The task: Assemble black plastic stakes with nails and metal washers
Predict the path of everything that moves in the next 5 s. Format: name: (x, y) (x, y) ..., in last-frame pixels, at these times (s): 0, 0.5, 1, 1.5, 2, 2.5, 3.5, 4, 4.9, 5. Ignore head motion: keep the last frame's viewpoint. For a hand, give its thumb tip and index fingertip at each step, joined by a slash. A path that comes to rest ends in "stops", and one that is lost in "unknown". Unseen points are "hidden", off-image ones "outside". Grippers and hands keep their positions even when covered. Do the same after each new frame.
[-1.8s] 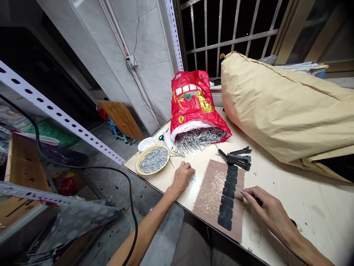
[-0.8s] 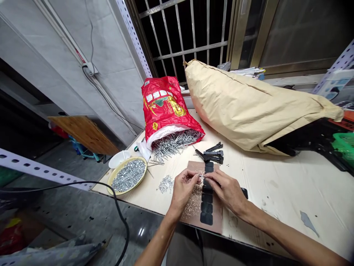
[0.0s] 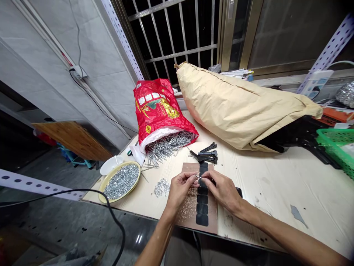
black plastic stake with nail: (221, 185) (221, 187) (223, 186) (224, 184) (223, 186) (221, 186) (230, 170) (228, 164) (229, 183) (228, 186)
left hand: (197, 176)/(197, 174) (198, 177)/(198, 176) (199, 177)/(198, 177) (200, 177)/(200, 178) (199, 177)/(200, 180) (199, 178)/(199, 180) (191, 178)/(189, 172) (189, 180)/(189, 175) stops
right hand: (205, 180)/(203, 179) (206, 182)/(203, 182) (207, 180)/(204, 180) (206, 180)/(205, 182) (206, 181)/(205, 182) (205, 182)/(203, 184) (213, 167)/(215, 170) (212, 172)/(213, 176) (214, 186)/(215, 192) (213, 191)/(215, 196)

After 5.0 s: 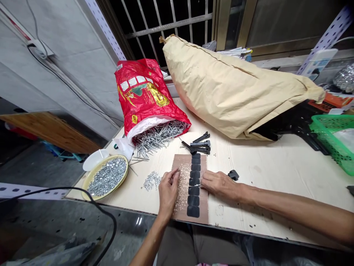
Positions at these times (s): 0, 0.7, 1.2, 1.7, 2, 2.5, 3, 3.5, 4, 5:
black plastic stake with nail: (220, 180) (222, 191) (267, 194) stops
black plastic stake with nail: hidden hidden hidden (196, 142) (201, 147) (201, 174) (199, 174) (202, 173) (204, 173) (219, 178)
left hand: (180, 173)/(180, 169) (178, 174)/(180, 169) (177, 175)/(179, 170) (152, 182)/(155, 177) (163, 182)/(165, 183) (160, 177)/(163, 179) (168, 171)/(169, 171) (172, 171)/(173, 168) (171, 169)/(174, 169) (186, 172)/(187, 173)
right hand: (204, 184)/(206, 188) (208, 191)/(208, 194) (205, 157)/(208, 159) (182, 142)/(185, 142) (188, 148)/(186, 146) (186, 175)/(184, 173) (184, 175)/(182, 173) (186, 174)/(185, 173) (189, 171)/(189, 172) (205, 176)/(198, 171)

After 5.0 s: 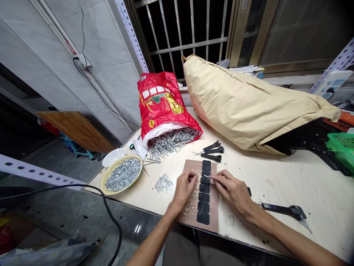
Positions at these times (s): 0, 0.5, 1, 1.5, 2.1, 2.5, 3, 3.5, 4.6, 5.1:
black plastic stake with nail: (231, 185) (227, 185) (227, 187) (227, 186) (226, 176) (244, 183) (239, 192) (240, 193) (236, 188) (233, 187)
left hand: (198, 176)/(199, 178) (202, 175)/(199, 177) (203, 177)/(201, 178) (204, 177)/(203, 176) (208, 182)/(212, 180) (212, 182)/(215, 187) (215, 176)/(213, 179) (215, 179)/(213, 178) (211, 181)/(210, 180) (208, 180)/(207, 178)
right hand: (217, 181)/(210, 176) (213, 182)/(206, 178) (214, 183)/(207, 179) (214, 183)/(208, 179) (220, 173)/(215, 171) (237, 178)/(230, 176) (229, 186)/(222, 182) (226, 187)/(220, 183) (218, 184)/(218, 185) (214, 182)/(213, 183)

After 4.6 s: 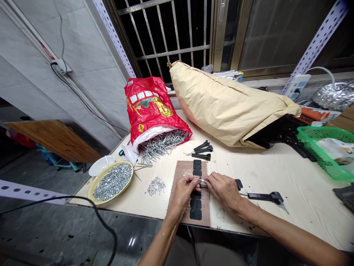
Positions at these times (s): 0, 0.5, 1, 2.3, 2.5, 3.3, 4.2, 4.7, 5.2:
black plastic stake with nail: (223, 183) (221, 182) (220, 184) (218, 179) (218, 182) (219, 179) (219, 180) (220, 167) hidden
left hand: (200, 178)/(200, 178) (198, 178)/(197, 177) (198, 177)/(197, 179) (197, 177)/(196, 180) (196, 177)/(196, 181) (194, 177)/(193, 179) (191, 175)/(194, 178) (184, 177)/(188, 174) (182, 176)/(186, 174)
right hand: (208, 181)/(207, 182) (204, 180)/(203, 181) (204, 181)/(203, 183) (201, 178)/(202, 181) (201, 180)/(200, 180) (203, 178)/(202, 180) (203, 179)/(201, 179) (207, 173)/(207, 177) unknown

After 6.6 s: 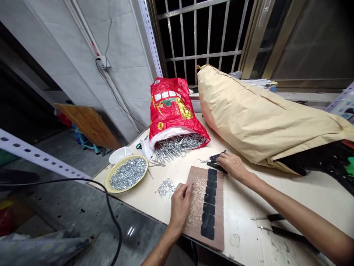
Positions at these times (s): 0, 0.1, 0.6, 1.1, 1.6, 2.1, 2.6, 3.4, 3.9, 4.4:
black plastic stake with nail: (218, 161) (218, 161) (218, 158) (219, 157) (218, 187) (223, 191) (225, 193) (227, 196) (226, 196) (227, 199)
left hand: (190, 185)/(193, 182) (177, 183)/(180, 180) (176, 191)/(178, 192) (176, 188)/(177, 191) (189, 182)/(188, 182) (190, 183)/(189, 183) (194, 184)/(192, 184) (197, 186)/(197, 183) stops
right hand: (219, 162)/(221, 165) (214, 160)/(215, 161) (213, 161)/(210, 157) (214, 161)/(212, 160) (202, 186)/(196, 183) (206, 189)/(202, 188) (208, 189)/(204, 188) (208, 190)/(206, 189) stops

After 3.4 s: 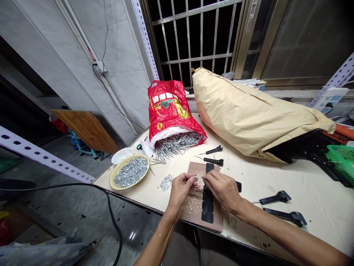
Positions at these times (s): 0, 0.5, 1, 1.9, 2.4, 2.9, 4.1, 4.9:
black plastic stake with nail: (222, 183) (222, 183) (223, 185) (232, 171) (233, 170) (231, 183) (257, 187) (257, 187)
right hand: (206, 180)/(205, 180) (204, 181)/(205, 181) (205, 182)/(205, 182) (217, 167)/(217, 169) (216, 179)/(216, 182) (214, 189)/(215, 193) (222, 163)/(224, 166) (212, 158)/(208, 156)

